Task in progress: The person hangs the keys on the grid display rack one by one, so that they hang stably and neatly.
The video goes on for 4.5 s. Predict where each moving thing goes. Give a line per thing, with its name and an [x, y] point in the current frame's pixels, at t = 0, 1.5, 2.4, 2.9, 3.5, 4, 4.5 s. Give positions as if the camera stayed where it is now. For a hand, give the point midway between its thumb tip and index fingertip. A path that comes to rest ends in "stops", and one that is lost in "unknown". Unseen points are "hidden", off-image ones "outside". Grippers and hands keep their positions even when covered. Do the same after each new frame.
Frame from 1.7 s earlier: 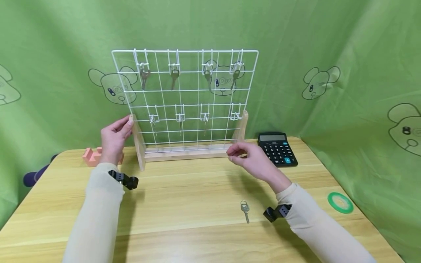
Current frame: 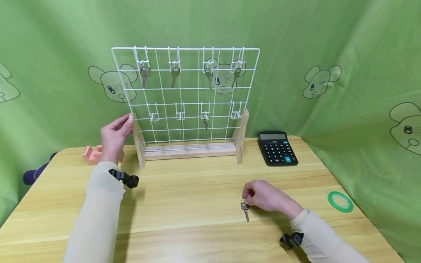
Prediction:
silver key with ring: [245, 210] [245, 205] [242, 189] [242, 183] [241, 174] [239, 166] [239, 161]
right hand: [256, 199] [254, 192] [253, 181] [253, 175] [252, 167] [251, 158] [251, 152]

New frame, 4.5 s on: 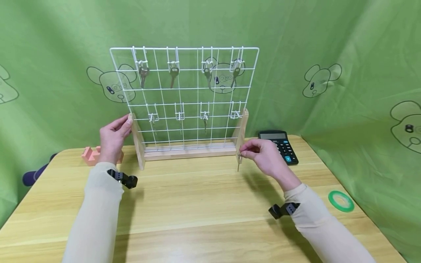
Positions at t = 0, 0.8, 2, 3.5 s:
silver key with ring: [239, 161] [239, 147] [240, 126] [238, 125]
right hand: [251, 151] [252, 137] [254, 116] [252, 117]

